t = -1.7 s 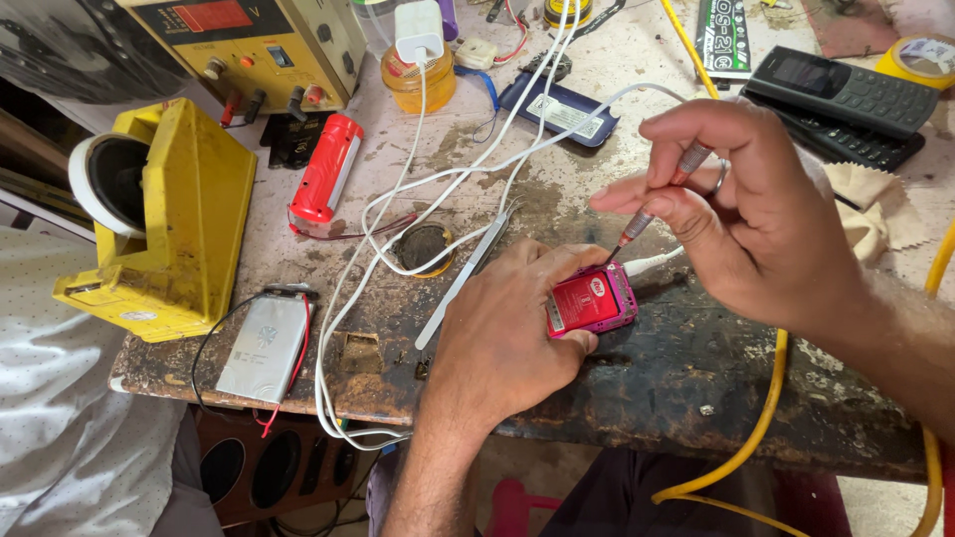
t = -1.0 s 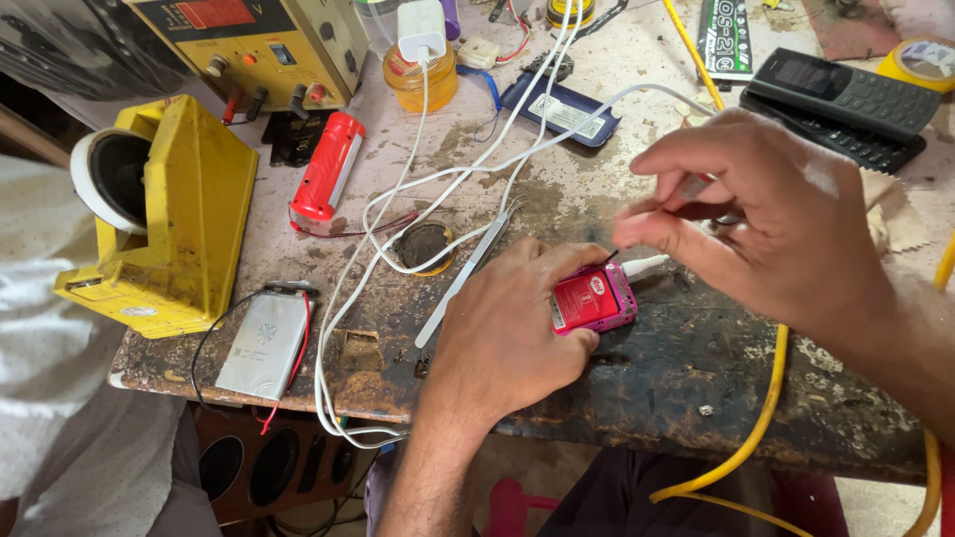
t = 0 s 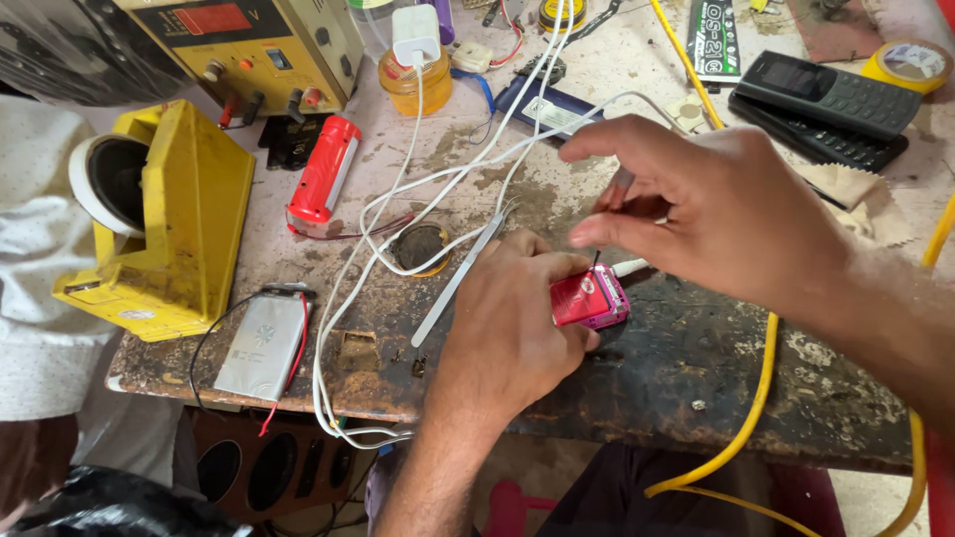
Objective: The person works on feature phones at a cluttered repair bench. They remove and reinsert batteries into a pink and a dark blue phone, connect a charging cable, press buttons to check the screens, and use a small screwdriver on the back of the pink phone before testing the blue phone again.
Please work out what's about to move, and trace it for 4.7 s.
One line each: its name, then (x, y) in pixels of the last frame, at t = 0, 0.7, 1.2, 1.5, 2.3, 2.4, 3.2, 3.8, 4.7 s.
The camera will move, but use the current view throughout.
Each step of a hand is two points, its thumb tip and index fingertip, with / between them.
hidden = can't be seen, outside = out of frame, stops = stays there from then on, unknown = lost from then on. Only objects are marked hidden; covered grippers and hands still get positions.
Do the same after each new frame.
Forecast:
small orange and silver screwdriver: (613, 200) (614, 196) (612, 200) (749, 108) (616, 215) (629, 194) (648, 182) (649, 186) (658, 179)
left hand: (594, 341)/(583, 260) (586, 333)/(583, 256) (592, 335)/(583, 256) (585, 344)/(555, 240) (584, 354)/(558, 227) (580, 349)/(566, 231) (339, 428)/(360, 381) (344, 428)/(382, 377) (396, 436)/(387, 420)
right hand: (587, 239)/(580, 160) (584, 224)/(556, 154) (606, 230)/(558, 154) (698, 146)/(727, 28) (623, 229)/(579, 183) (620, 215)/(587, 162) (648, 201)/(602, 148) (643, 201)/(596, 154) (649, 197)/(612, 153)

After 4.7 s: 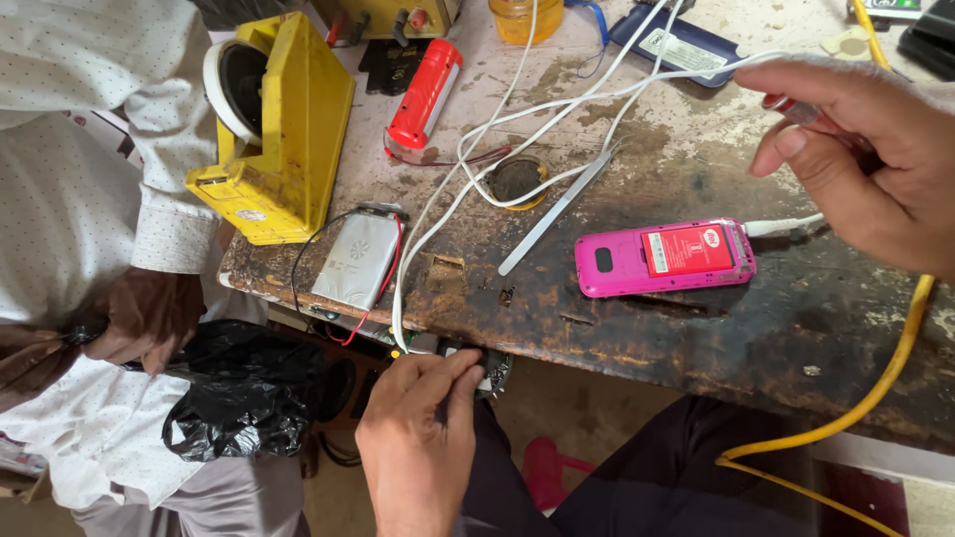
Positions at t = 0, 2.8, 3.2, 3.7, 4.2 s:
small orange and silver screwdriver: (813, 119) hidden (787, 103) (781, 107) (771, 107)
round black screw holder: (480, 370) (493, 317) stops
left hand: (473, 367)/(467, 350) (502, 332)/(499, 314) (511, 332)/(509, 316) (497, 319)/(494, 306) (464, 334)/(464, 334)

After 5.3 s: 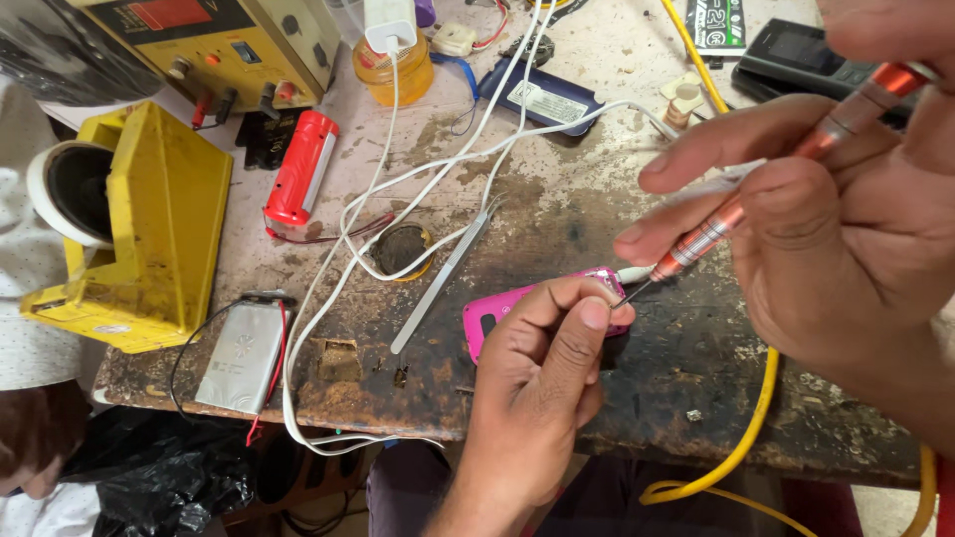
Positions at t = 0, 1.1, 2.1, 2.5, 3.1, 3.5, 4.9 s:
pink feature phone: (530, 306) (530, 306) (530, 306) (530, 306) (530, 306) (552, 282) (557, 289)
small orange and silver screwdriver: (768, 183) (752, 175) (757, 165) (756, 157) (731, 155) (643, 223) (645, 259)
left hand: (594, 307)/(618, 310) (589, 285)/(613, 285) (599, 278)/(620, 277) (601, 271)/(624, 267) (600, 280)/(594, 264) (561, 327)/(597, 291) (586, 322)/(579, 268)
right hand: (774, 173)/(840, 30) (765, 149)/(809, 28) (755, 147)/(829, 15) (758, 150)/(754, 80) (658, 218)/(671, 147) (609, 272)/(630, 169) (621, 304)/(599, 230)

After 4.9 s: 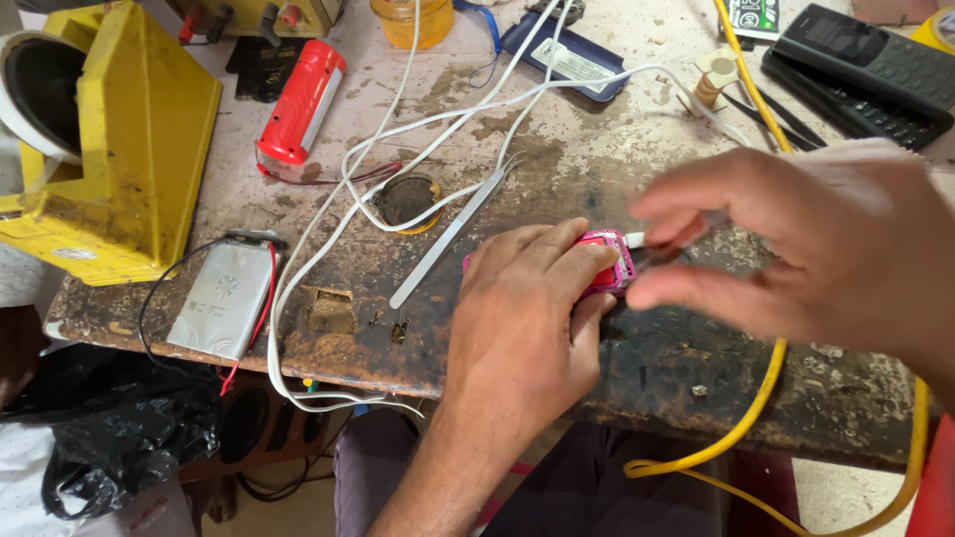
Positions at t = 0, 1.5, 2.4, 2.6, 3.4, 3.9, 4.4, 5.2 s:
pink feature phone: (582, 264) (579, 264) (576, 258) (575, 263) (556, 278) (555, 238) (538, 130) (569, 91)
small orange and silver screwdriver: (683, 239) hidden hidden hidden (657, 156) (676, 162) stops
dark blue phone back cover: (564, 60) (564, 60) (564, 60) (564, 60) (564, 60) (581, 58) (664, 42) (594, 96)
left hand: (605, 303)/(606, 244) (603, 304)/(602, 254) (604, 299)/(603, 253) (606, 303)/(601, 254) (569, 305)/(524, 197) (520, 237)/(506, 210) (492, 113)/(499, 93) outside
right hand: (654, 284)/(643, 200) (709, 288)/(641, 253) (701, 278)/(670, 245) (690, 278)/(669, 259) (693, 163)/(687, 149) (593, 123)/(608, 105) (749, 34)/(736, 43) (630, 181)/(641, 77)

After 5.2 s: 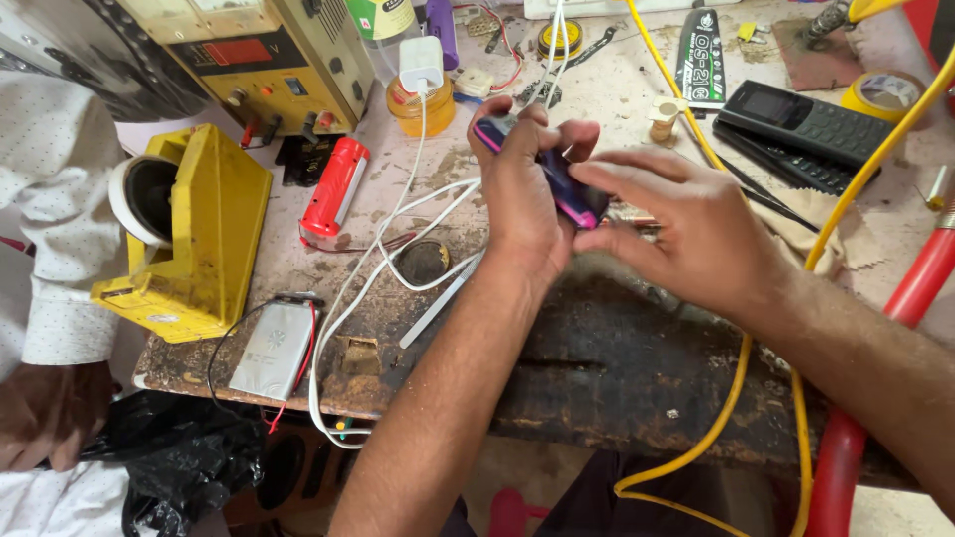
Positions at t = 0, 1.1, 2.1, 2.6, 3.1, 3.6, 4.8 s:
pink feature phone: (540, 172) (629, 130) (630, 136) stops
left hand: (532, 104)/(507, 99) (595, 137)/(612, 92) (591, 142)/(602, 89) stops
right hand: (595, 239)/(592, 161) (664, 158)/(627, 150) (660, 168)/(621, 152) stops

